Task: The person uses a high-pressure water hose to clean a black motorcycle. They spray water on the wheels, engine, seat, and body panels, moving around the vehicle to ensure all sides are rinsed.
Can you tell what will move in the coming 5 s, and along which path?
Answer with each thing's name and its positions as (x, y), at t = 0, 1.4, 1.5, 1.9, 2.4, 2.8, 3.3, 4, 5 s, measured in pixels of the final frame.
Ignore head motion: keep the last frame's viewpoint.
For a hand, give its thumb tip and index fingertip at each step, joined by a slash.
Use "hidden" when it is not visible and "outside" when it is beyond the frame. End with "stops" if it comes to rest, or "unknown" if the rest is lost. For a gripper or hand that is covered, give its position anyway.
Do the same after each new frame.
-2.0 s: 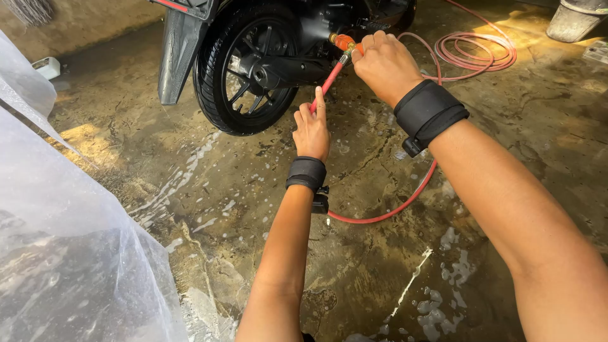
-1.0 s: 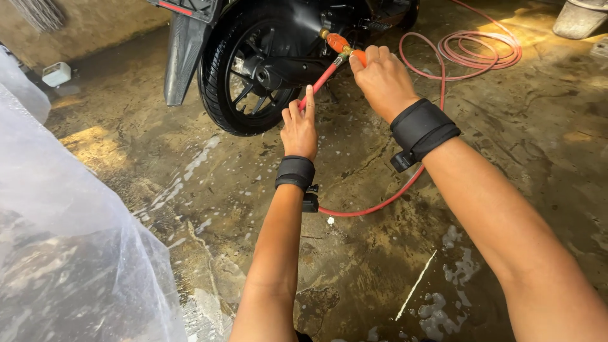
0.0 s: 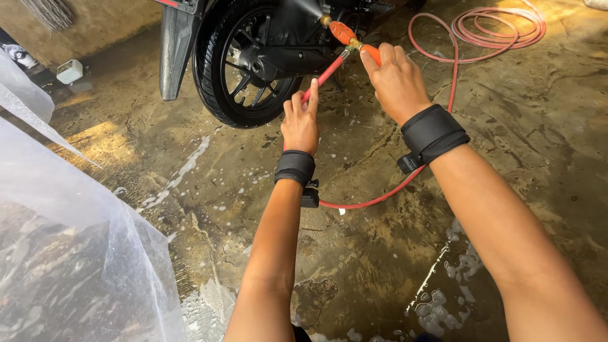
orange spray gun: (351, 41) (288, 48) (286, 52) (277, 57) (277, 51) (276, 33) (270, 31) (289, 31) (377, 49)
long red hose: (325, 76) (274, 82) (273, 83) (266, 87) (265, 82) (263, 69) (260, 68) (274, 68) (349, 76)
left hand: (303, 111)/(313, 79) (263, 123)/(261, 89) (260, 125)/(259, 91) (254, 128)/(252, 95) (254, 125)/(251, 91) (254, 113)/(250, 77) (253, 113)/(247, 78) (265, 113)/(262, 76) (326, 107)/(336, 78)
right hand: (387, 73)/(368, 48) (306, 73)/(297, 57) (302, 77)/(294, 63) (292, 83)/(282, 69) (297, 83)/(283, 67) (299, 70)/(283, 60) (291, 67)/(275, 58) (310, 66)/(291, 50) (390, 80)/(385, 60)

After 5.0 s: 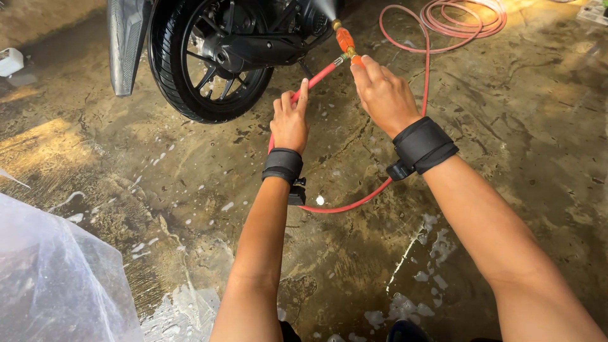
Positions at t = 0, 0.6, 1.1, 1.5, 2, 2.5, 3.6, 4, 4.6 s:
orange spray gun: (349, 49) (356, 56) (357, 67) (360, 78) (352, 88) (376, 95) (335, 120) (325, 124) (327, 122)
long red hose: (319, 77) (326, 82) (329, 90) (334, 98) (329, 104) (351, 106) (321, 132) (310, 136) (312, 135)
left hand: (295, 112)/(305, 79) (301, 117)/(312, 84) (305, 122)/(316, 92) (310, 126)/(324, 97) (307, 128)/(320, 101) (326, 125)/(344, 100) (298, 152)/(314, 128) (288, 155)/(302, 132) (291, 153)/(305, 130)
right hand: (363, 84)/(357, 62) (365, 89)/(359, 71) (365, 97)/(362, 82) (367, 107)/(366, 98) (360, 114)/(357, 108) (386, 119)/(386, 105) (348, 145)/(348, 131) (334, 147)/(335, 132) (337, 147)/(338, 129)

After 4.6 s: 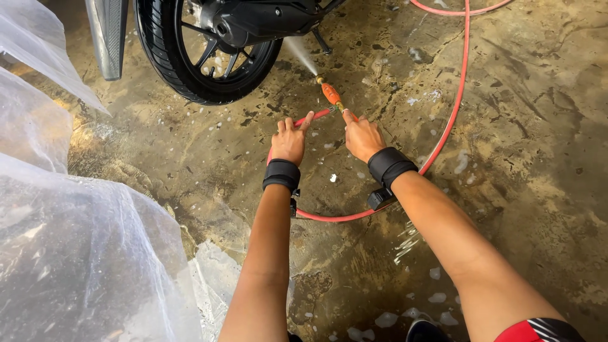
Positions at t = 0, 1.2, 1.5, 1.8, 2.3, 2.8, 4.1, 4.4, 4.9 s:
orange spray gun: (335, 100) (353, 91) (362, 91) (346, 103) (314, 92) (329, 110) (269, 101) (305, 100) (342, 102)
long red hose: (318, 115) (330, 110) (337, 108) (322, 119) (294, 119) (307, 128) (266, 135) (288, 129) (317, 124)
left hand: (295, 136)/(311, 110) (306, 128)/(311, 109) (314, 126)/(319, 105) (301, 138)/(307, 118) (274, 149)/(279, 128) (289, 139)/(289, 136) (258, 163)/(256, 158) (272, 158)/(275, 139) (295, 148)/(302, 124)
right hand: (347, 129)/(348, 109) (364, 128)/(372, 104) (371, 127)/(378, 105) (357, 125)/(360, 113) (341, 105)/(331, 111) (336, 134)/(342, 137) (290, 119)/(288, 126) (321, 113)/(319, 121) (345, 123)/(352, 124)

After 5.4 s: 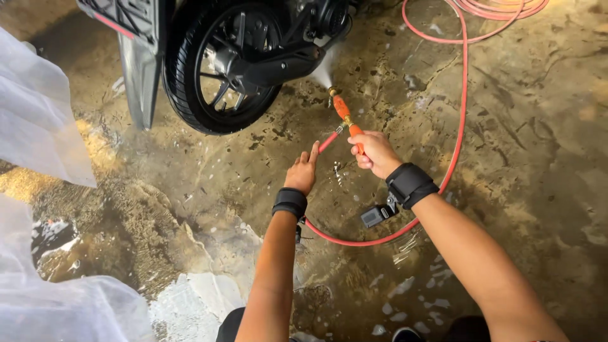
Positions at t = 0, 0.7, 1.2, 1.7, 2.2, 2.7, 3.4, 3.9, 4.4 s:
orange spray gun: (346, 116) outside hidden outside outside outside outside outside outside
long red hose: (327, 143) (351, 84) outside outside outside outside outside outside (189, 34)
left hand: (308, 168)/(316, 141) (315, 153)/(330, 79) (249, 18)/outside outside (83, 24)/outside (91, 49)/outside (83, 44)/outside (87, 41)/outside (134, 87)/(164, 25)
right hand: (351, 139)/(356, 140) (430, 9)/(425, 18) unknown

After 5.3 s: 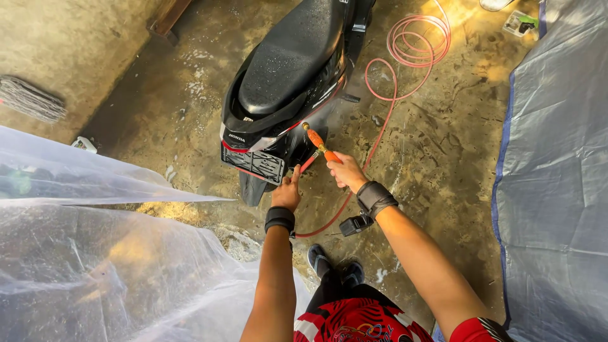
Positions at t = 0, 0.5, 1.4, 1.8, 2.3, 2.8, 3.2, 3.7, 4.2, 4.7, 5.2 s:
orange spray gun: (320, 146) (324, 139) (379, 172) (360, 174) (308, 169) (302, 204) (239, 235) (182, 217) (126, 170) (102, 134) (65, 129)
long red hose: (307, 164) (309, 158) (353, 184) (338, 187) (293, 179) (290, 206) (233, 233) (183, 216) (138, 174) (126, 140) (94, 131)
left hand: (294, 189)/(297, 164) (296, 182)/(300, 158) (336, 201)/(345, 180) (321, 203)/(331, 183) (273, 193)/(286, 174) (269, 212)/(287, 199) (215, 234)/(232, 226) (164, 215)/(184, 208) (118, 173)/(140, 166) (110, 135)/(127, 131) (82, 125)/(99, 122)
right hand: (329, 164)/(331, 151) (332, 156)/(332, 145) (383, 190)/(385, 179) (361, 191)/(362, 184) (303, 185)/(309, 180) (290, 218)/(300, 215) (226, 247)/(235, 245) (166, 226)/(176, 226) (108, 176)/(122, 178) (84, 140)/(102, 144) (48, 134)/(68, 141)

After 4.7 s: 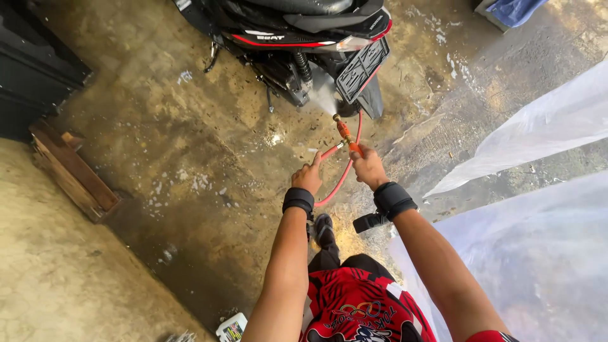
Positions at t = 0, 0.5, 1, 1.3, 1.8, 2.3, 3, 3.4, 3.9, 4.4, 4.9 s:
orange spray gun: (347, 136) (339, 162) (322, 196) (319, 171) (316, 155) (322, 174) (252, 137) (233, 120) (226, 86) (206, 61) (166, 26)
long red hose: (329, 153) (320, 171) (305, 201) (304, 173) (303, 157) (306, 173) (246, 149) (228, 139) (220, 106) (203, 83) (168, 52)
left hand: (314, 176)/(317, 151) (303, 191)/(310, 164) (288, 219)/(295, 195) (281, 191)/(292, 167) (277, 171)/(293, 150) (282, 177)/(299, 165) (225, 164)/(234, 146) (213, 158)/(219, 137) (207, 127)/(210, 106) (188, 99)/(194, 84) (153, 68)/(160, 49)
right hand: (352, 152)/(352, 147) (344, 179)/(346, 173) (325, 216)/(329, 205) (319, 194)/(323, 184) (312, 178)/(318, 170) (316, 193)/(325, 188) (247, 160)/(261, 150) (233, 139)/(244, 131) (229, 99)/(236, 96) (209, 71)/(216, 72) (164, 42)/(175, 40)

